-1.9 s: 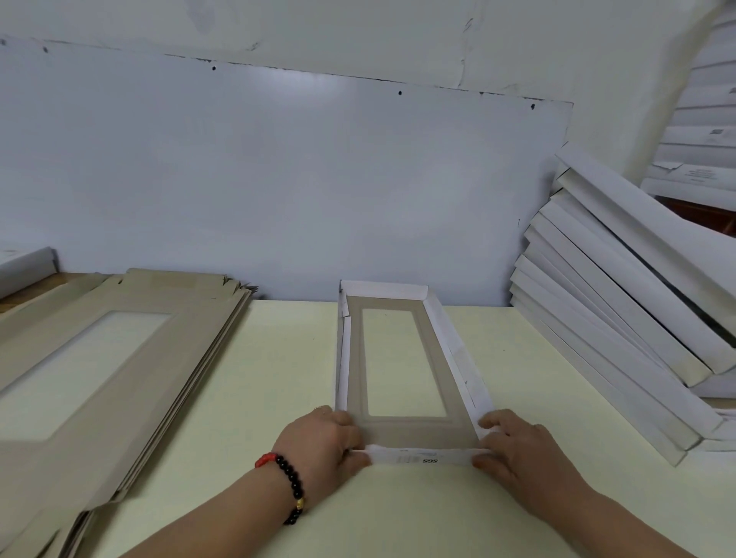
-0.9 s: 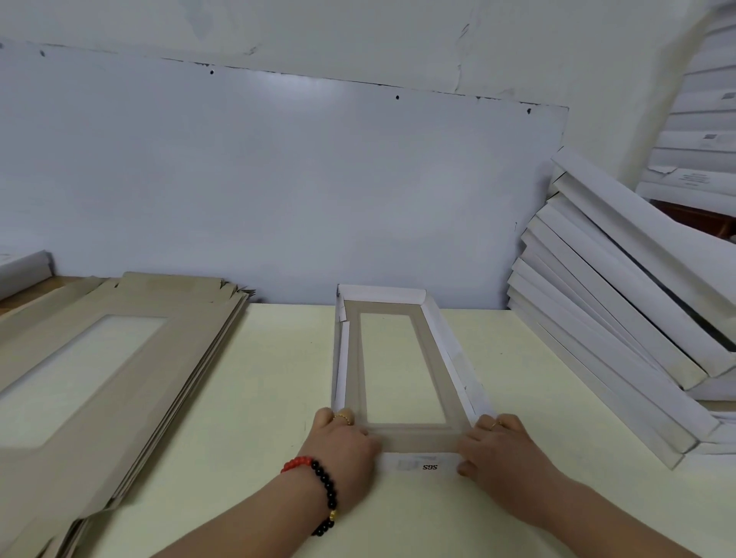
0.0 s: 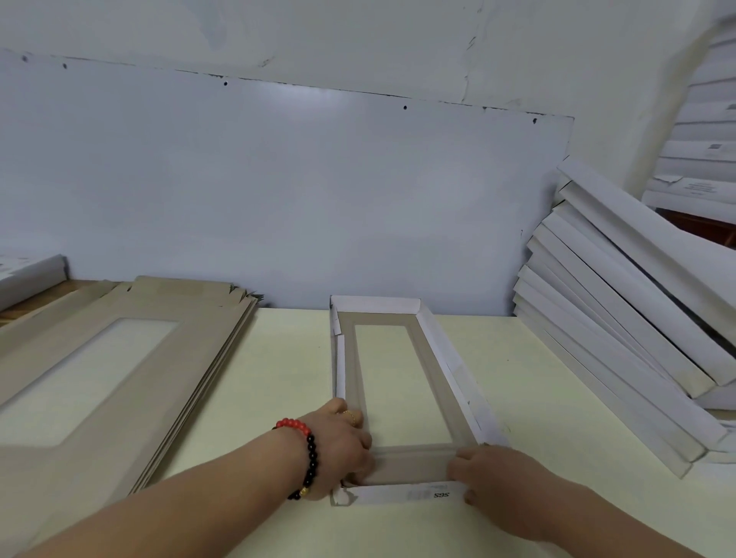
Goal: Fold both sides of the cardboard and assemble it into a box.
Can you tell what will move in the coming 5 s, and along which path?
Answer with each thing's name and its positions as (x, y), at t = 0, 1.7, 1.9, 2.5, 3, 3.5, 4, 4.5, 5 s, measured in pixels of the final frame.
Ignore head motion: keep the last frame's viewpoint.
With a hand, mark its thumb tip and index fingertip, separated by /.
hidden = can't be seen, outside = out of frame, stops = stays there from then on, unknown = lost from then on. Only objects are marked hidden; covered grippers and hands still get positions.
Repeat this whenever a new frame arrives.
white windowed cardboard box: (397, 388) (397, 388) (396, 388) (385, 383) (376, 389) stops
left hand: (336, 462)/(355, 468) (339, 469)/(349, 469) (358, 508)/(377, 475) (321, 454)/(329, 447) (380, 486)/(383, 476) stops
right hand: (459, 481)/(451, 474) (395, 479)/(387, 473) (386, 482)/(383, 470) (435, 547)/(448, 520) (450, 482)/(406, 470) (427, 484)/(408, 485) (428, 487)/(398, 482) (424, 491)/(404, 486) (420, 495)/(409, 495)

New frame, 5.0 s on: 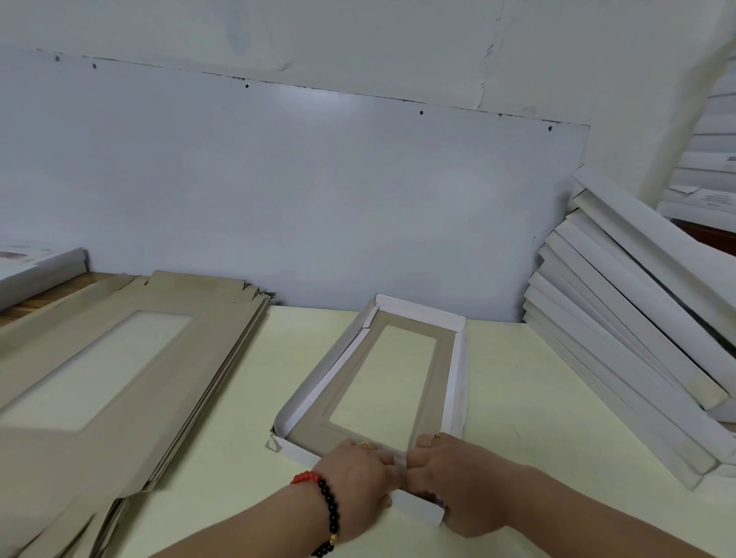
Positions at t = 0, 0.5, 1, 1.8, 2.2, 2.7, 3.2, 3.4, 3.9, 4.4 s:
white windowed cardboard box: (386, 388) (386, 388) (385, 388) (391, 380) (386, 377) (389, 378) (399, 385) (398, 383) (383, 385) (394, 362)
left hand: (388, 481)/(394, 470) (389, 480)/(392, 471) (388, 480)/(392, 472) (389, 481)/(365, 375) (355, 463)/(337, 399) (348, 460)/(301, 395) (338, 437)/(324, 423) (333, 440)/(316, 427) (326, 419)/(315, 395) (297, 406)/(313, 401)
right hand: (429, 494)/(418, 494) (445, 493)/(433, 497) (438, 505)/(437, 500) (448, 497)/(452, 473) (455, 499)/(449, 454) (471, 474)/(456, 462) (477, 481)/(490, 481) (475, 480)/(491, 473) (449, 495)/(472, 493) (476, 459)/(503, 470)

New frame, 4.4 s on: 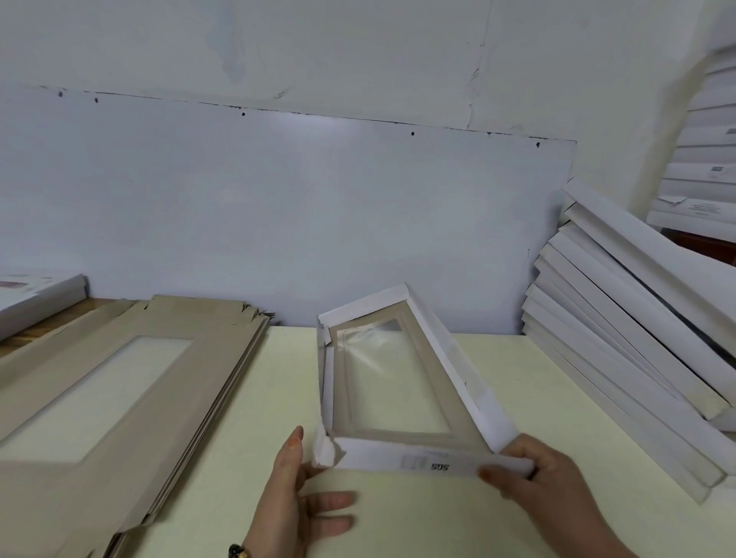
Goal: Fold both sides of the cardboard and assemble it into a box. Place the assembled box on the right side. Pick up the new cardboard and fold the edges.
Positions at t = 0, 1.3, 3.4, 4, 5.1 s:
white windowed cardboard box: (393, 382) hidden (646, 212) stops

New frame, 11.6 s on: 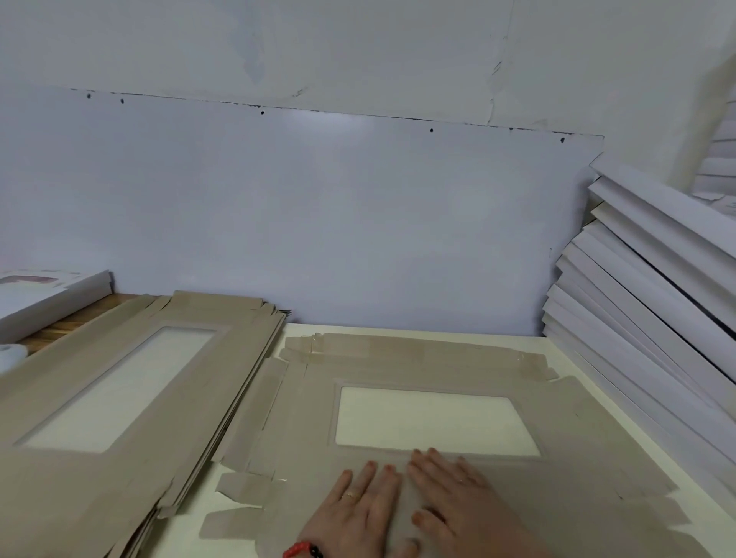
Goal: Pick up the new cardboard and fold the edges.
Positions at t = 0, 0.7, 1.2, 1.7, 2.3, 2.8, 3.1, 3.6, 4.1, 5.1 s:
flat brown windowed cardboard sheet: (431, 422) (431, 422) (433, 421) (440, 463) (438, 462) (437, 463) (440, 464) (446, 473) (464, 509) (456, 496)
left hand: outside/(385, 474) (312, 467)/(279, 416) (259, 428)/(242, 397) (244, 477)/(233, 429) (404, 486)/(408, 437) (324, 443)/(313, 404) (261, 423)/(268, 401) (252, 425)/(238, 416) (290, 428)/(293, 411) (366, 427)/(338, 385)
right hand: (415, 518)/(414, 530) (562, 477)/(574, 430) (636, 476)/(666, 457) outside/(720, 520) (396, 477)/(388, 427) (528, 460)/(523, 424) (584, 459)/(596, 432) (635, 487)/(655, 483) (591, 463)/(586, 429) (536, 430)/(549, 406)

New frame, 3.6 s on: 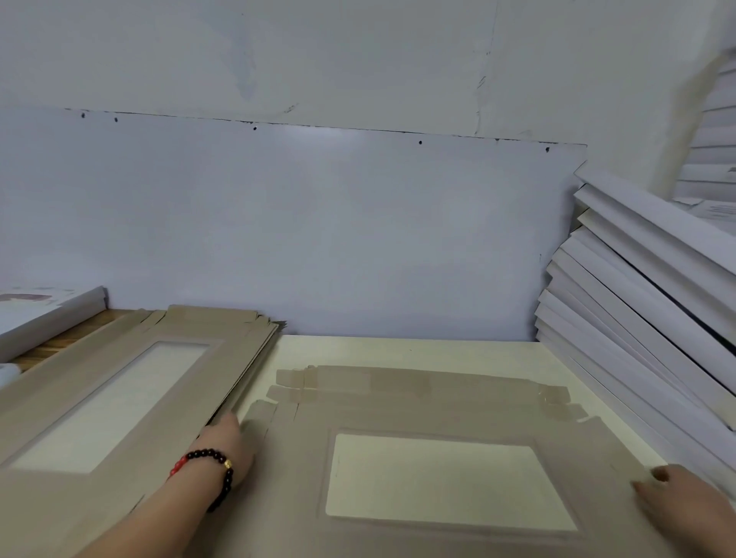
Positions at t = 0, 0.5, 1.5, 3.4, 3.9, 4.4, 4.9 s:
flat brown windowed cardboard sheet: (443, 481) (460, 517) (454, 504) hidden hidden (427, 436) (428, 433)
left hand: (248, 438)/(234, 429) (286, 440)/(289, 423) (362, 437)/(333, 395) unknown
right hand: (629, 489)/(649, 484) (583, 467)/(578, 432) (531, 435)/(543, 411) unknown

